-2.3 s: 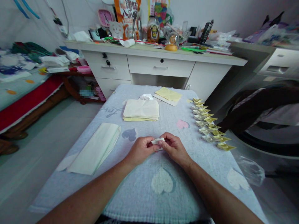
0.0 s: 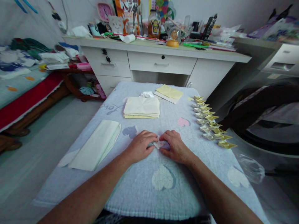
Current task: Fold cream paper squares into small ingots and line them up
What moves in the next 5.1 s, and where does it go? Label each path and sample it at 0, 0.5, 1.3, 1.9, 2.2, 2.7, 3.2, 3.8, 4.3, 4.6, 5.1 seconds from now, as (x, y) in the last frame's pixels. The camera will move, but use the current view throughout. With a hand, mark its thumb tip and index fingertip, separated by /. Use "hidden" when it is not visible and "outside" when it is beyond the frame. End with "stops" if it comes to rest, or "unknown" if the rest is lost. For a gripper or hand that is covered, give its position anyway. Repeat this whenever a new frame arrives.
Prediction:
left hand: (153, 146)/(160, 143) (157, 144)/(158, 147) (155, 142)/(155, 144) (154, 140)/(154, 142) (154, 140)/(153, 142) (154, 140)/(152, 141) (155, 141)/(153, 143) (157, 143)/(157, 145) (156, 141)/(155, 144) (156, 141)/(153, 142) (155, 140)/(152, 142)
right hand: (161, 149)/(159, 143) (163, 146)/(160, 145) (162, 142)/(162, 143) (162, 140)/(164, 142) (161, 139)/(164, 141) (161, 139)/(164, 141) (159, 140)/(161, 140) (160, 143)/(159, 144) (161, 142)/(162, 144) stops

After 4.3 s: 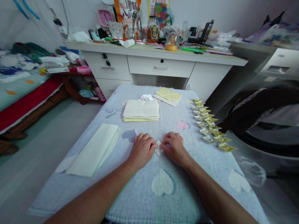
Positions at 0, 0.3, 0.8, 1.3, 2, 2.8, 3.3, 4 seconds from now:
small folded cream paper: (158, 147) (158, 147) (158, 148) (157, 148) (159, 148) (158, 144) (162, 142) (159, 147)
left hand: (156, 144)/(155, 147) (156, 144)/(153, 146) (155, 144)/(152, 145) (153, 144)/(160, 143) (155, 145)/(159, 143) (156, 144)/(158, 141) (158, 143)/(157, 140) (155, 148)/(156, 150)
right hand: (161, 145)/(162, 147) (160, 144)/(163, 146) (161, 143)/(164, 145) (161, 143)/(164, 142) (168, 145)/(167, 138) (159, 145)/(161, 144) (161, 145)/(162, 146) (166, 148)/(160, 147)

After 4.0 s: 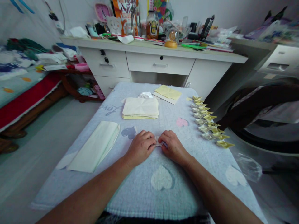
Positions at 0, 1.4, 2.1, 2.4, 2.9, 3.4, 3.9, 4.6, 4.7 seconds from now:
left hand: (154, 144)/(156, 146) (155, 141)/(154, 144) (155, 142)/(153, 144) (154, 141)/(152, 144) (154, 141)/(153, 141) (154, 142)/(159, 139) (154, 143)/(153, 142) (154, 144)/(152, 145) (153, 144)/(152, 145)
right hand: (165, 145)/(159, 144) (161, 141)/(161, 142) (161, 140)/(162, 142) (161, 139)/(163, 141) (161, 139)/(163, 141) (162, 138)/(163, 141) (162, 141)/(162, 139) (158, 143)/(158, 143) (158, 142)/(158, 143)

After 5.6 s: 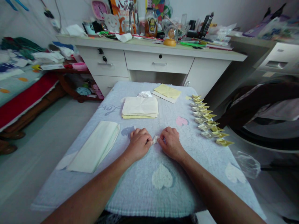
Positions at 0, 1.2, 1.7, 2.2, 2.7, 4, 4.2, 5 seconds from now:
left hand: (152, 141)/(151, 143) (155, 140)/(159, 139) (155, 141)/(158, 139) (155, 141)/(158, 139) (155, 142)/(158, 133) (158, 139)/(154, 144) (158, 140)/(154, 145) (158, 142)/(155, 142)

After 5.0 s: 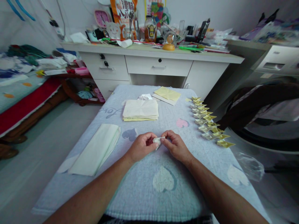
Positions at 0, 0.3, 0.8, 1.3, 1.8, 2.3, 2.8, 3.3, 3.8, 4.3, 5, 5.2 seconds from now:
left hand: (159, 144)/(156, 144) (159, 142)/(157, 141) (158, 139)/(154, 136) (157, 141)/(158, 135) (158, 141)/(160, 136) (158, 142)/(160, 136) (155, 143)/(156, 140) (156, 143)/(158, 138) (158, 145)/(159, 138) (159, 145)/(158, 137) stops
right hand: (161, 138)/(162, 141) (162, 141)/(160, 135) (158, 144)/(158, 139) (158, 143)/(158, 141) (156, 146)/(156, 143) (157, 145)/(156, 143) (163, 145)/(160, 140) (161, 144)/(160, 139) (164, 143)/(161, 138) (162, 145)/(160, 137) (161, 143)/(158, 139) (162, 144)/(157, 140)

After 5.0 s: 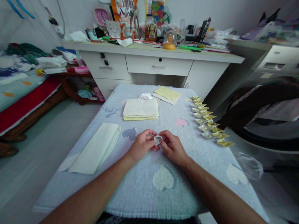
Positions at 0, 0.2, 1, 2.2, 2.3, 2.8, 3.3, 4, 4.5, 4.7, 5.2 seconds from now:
left hand: (158, 142)/(157, 136) (156, 141)/(156, 135) (161, 143)/(159, 140) (159, 140)/(158, 144) (159, 140)/(157, 144) (155, 141)/(156, 142) (154, 146)/(159, 141) (157, 144)/(157, 145) (156, 144)/(156, 143) (154, 142)/(156, 143) (154, 144)/(154, 148)
right hand: (161, 142)/(158, 139) (161, 143)/(157, 139) (160, 141)/(161, 143) (160, 141)/(162, 146) (159, 142)/(161, 147) (159, 141)/(161, 144) (163, 145)/(158, 142) (159, 143)/(158, 145) stops

